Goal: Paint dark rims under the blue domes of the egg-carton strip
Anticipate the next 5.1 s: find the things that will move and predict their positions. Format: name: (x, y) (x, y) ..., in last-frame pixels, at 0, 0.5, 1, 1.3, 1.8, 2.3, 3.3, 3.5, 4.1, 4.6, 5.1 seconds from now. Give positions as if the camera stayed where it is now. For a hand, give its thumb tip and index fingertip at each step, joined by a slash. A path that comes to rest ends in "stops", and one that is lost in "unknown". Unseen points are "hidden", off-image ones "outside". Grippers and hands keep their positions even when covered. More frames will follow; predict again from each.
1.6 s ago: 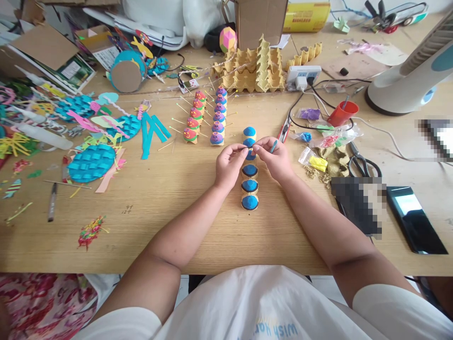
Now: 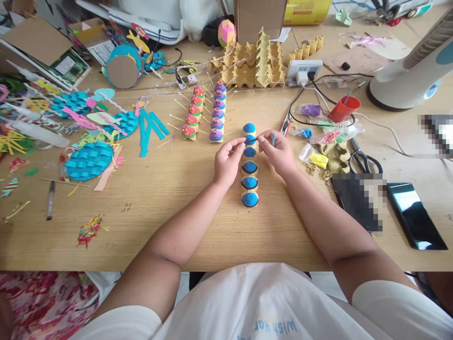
thin blue brush-like tool: (273, 140) (269, 143) (266, 146) (262, 149) stops
left hand: (246, 142)/(245, 140) (243, 140)/(243, 139) (246, 142)/(243, 143) (245, 149)/(245, 147) (241, 153)/(245, 149) (240, 154)/(243, 150) stops
right hand: (258, 136)/(259, 143) (256, 135)/(260, 151) (252, 138)/(259, 153) (250, 147)/(263, 156) (255, 151)/(260, 158) (255, 151)/(260, 159) (259, 152)/(261, 157) stops

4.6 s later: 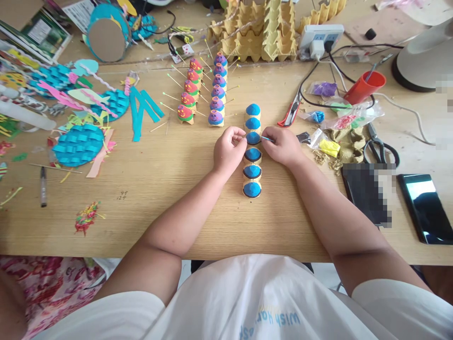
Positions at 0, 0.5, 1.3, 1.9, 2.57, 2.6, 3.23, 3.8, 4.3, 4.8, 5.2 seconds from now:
egg-carton strip with blue domes: (253, 149) (253, 149) (253, 149) (253, 149) (257, 135) (257, 134) (256, 135) (256, 136) (255, 137) (255, 133) (252, 133)
thin blue brush-like tool: (267, 139) (267, 138) (269, 134) (266, 137) (279, 127) (280, 127) (278, 128) (280, 126) (280, 124) (283, 123) (290, 115)
left hand: (242, 140)/(243, 136) (242, 139)/(244, 136) (238, 137)/(241, 133) (240, 138)/(242, 131) (243, 121)/(243, 119) (242, 119)/(244, 119) (245, 115)/(257, 127) (246, 117)/(255, 128) (243, 117)/(255, 127) (241, 122)/(251, 123) (244, 125)/(250, 120)
right hand: (264, 141)/(263, 145) (263, 141)/(262, 143) (264, 135)/(265, 141) (264, 141)/(262, 145) (263, 123)/(267, 128) (263, 123)/(268, 128) (264, 122)/(267, 130) (262, 122)/(267, 134) (266, 120)/(268, 133) (264, 125)/(269, 134) (268, 119)/(274, 119)

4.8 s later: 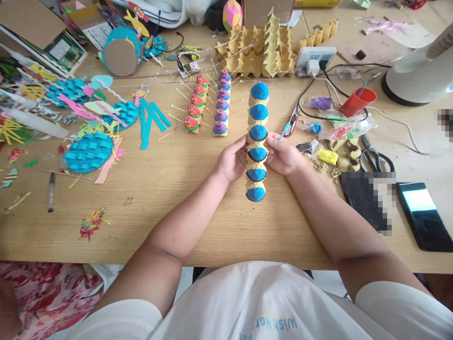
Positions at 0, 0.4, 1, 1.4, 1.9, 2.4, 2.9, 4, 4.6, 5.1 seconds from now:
thin blue brush-like tool: (283, 134) (289, 127) (279, 121) (285, 129) (273, 133) (277, 133) stops
right hand: (266, 136)/(270, 144) (269, 130)/(274, 130) (275, 126)/(275, 122) (278, 122)/(279, 115) (277, 124)/(270, 135) (263, 136)/(269, 139) (259, 139)/(263, 140) stops

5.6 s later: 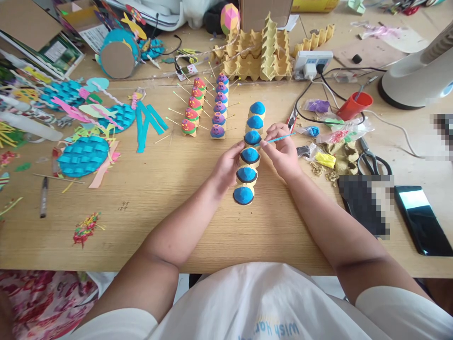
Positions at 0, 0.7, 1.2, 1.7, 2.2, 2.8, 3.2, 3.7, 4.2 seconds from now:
right hand: (260, 142)/(264, 142) (261, 141)/(264, 141) (260, 141)/(264, 141) (263, 141)/(267, 141) (262, 141)/(267, 141) (261, 142)/(266, 141) (264, 141)/(269, 142) (267, 139)/(270, 141) (268, 137)/(269, 138)

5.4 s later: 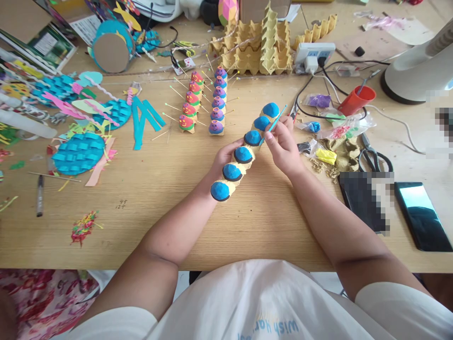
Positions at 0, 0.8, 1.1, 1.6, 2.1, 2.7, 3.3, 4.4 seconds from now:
egg-carton strip with blue domes: (248, 147) (247, 148) (247, 147) (247, 148) (249, 146) (253, 148) (254, 148) (257, 151)
thin blue brush-like tool: (273, 127) (271, 127) (276, 126) (274, 127) (283, 124) (273, 128) (277, 134) (275, 133)
left hand: (243, 138)/(248, 140) (239, 137)/(246, 139) (237, 132)/(245, 136) (235, 128)/(245, 135) (244, 136)/(249, 140) (251, 134)/(252, 135) (249, 134)/(253, 136) (252, 137)/(255, 139)
right hand: (265, 131)/(262, 138) (265, 133)/(263, 137) (269, 130)/(265, 137) (268, 132)/(262, 137) (275, 128)/(273, 136) (258, 140)/(260, 139) stops

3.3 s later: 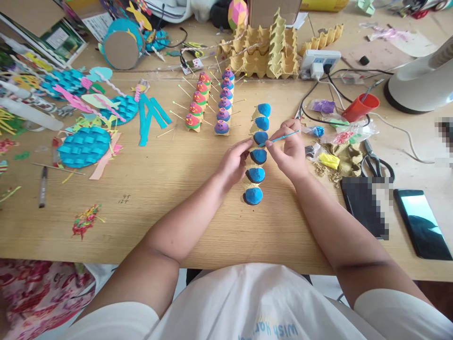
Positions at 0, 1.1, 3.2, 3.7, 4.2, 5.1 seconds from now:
egg-carton strip with blue domes: (258, 149) (261, 152) (264, 156) (265, 156) (266, 156) (262, 154)
left hand: (255, 136)/(258, 137) (258, 139)/(260, 140) (263, 144)/(260, 146) (264, 145)/(261, 146) (264, 146)/(261, 146) (263, 140)/(260, 142)

